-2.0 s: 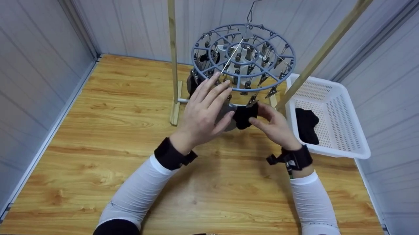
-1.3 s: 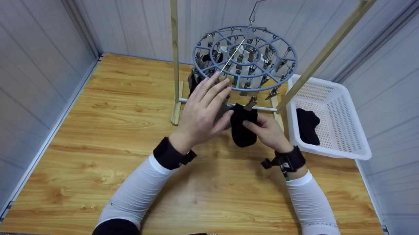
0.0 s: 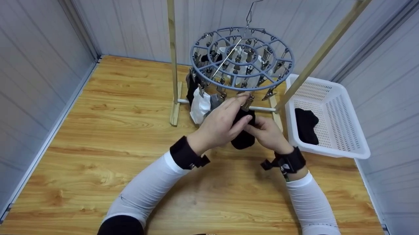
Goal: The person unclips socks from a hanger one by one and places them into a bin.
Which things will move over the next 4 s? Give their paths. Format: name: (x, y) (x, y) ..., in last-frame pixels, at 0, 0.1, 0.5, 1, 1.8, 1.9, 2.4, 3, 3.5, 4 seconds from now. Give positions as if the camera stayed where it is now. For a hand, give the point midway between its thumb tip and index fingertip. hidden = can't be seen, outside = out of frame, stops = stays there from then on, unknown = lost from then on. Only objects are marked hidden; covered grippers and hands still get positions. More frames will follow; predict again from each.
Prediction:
black sock: (244, 130) (243, 130) (241, 130) (242, 131) (243, 131) (243, 132) (245, 133) (245, 133) (253, 133) (261, 128)
right hand: (239, 123) (239, 123) (238, 126) (239, 125) (240, 125) (240, 125) (240, 125) (242, 128) (251, 130) (260, 126)

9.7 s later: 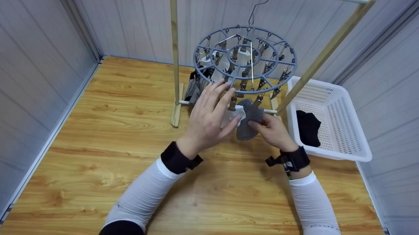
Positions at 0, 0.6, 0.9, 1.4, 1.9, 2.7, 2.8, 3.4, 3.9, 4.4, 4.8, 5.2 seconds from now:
gray sock: (250, 120) (251, 122) (251, 122) (249, 127) (248, 128) (247, 131) (247, 131) (248, 131) (249, 132) (255, 131) (260, 131) (260, 130)
left hand: (234, 102) (243, 114) (249, 111) (252, 99) (254, 98) (254, 105) (254, 104) (253, 103) (251, 103) (251, 102) (249, 102) (247, 100)
right hand: (246, 119) (246, 120) (245, 120) (244, 121) (244, 124) (244, 125) (244, 124) (244, 125) (246, 127) (254, 129) (256, 126) (257, 125)

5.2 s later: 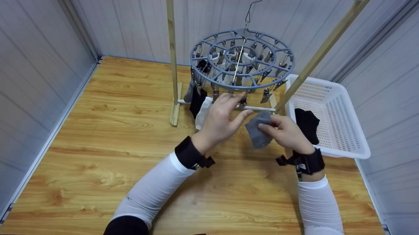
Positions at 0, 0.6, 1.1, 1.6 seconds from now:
gray sock: (260, 130) (260, 130) (263, 129) (271, 125)
left hand: (247, 101) (230, 102) (219, 90) (225, 97)
right hand: (257, 125) (256, 125) (261, 124) (268, 120)

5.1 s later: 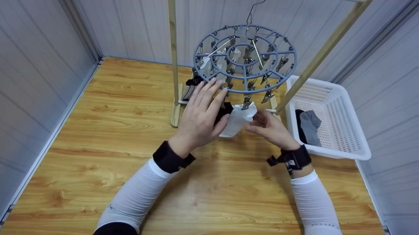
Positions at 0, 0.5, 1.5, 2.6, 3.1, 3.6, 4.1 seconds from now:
white sock: (239, 120) (242, 124) (243, 127) stops
left hand: (225, 100) (227, 101) (228, 105) (246, 100) stops
right hand: (246, 117) (239, 122) (239, 126) stops

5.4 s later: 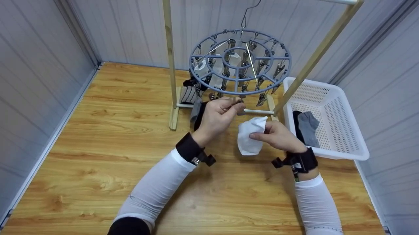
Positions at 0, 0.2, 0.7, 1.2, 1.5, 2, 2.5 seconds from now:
white sock: (251, 136) (253, 134) (254, 133) (254, 132) (254, 132) (257, 132) (261, 130)
left hand: (243, 104) (243, 105) (241, 107) (219, 97) (210, 89) (217, 96) (215, 96)
right hand: (249, 134) (249, 132) (250, 131) (251, 131) (251, 131) (254, 129) (259, 128)

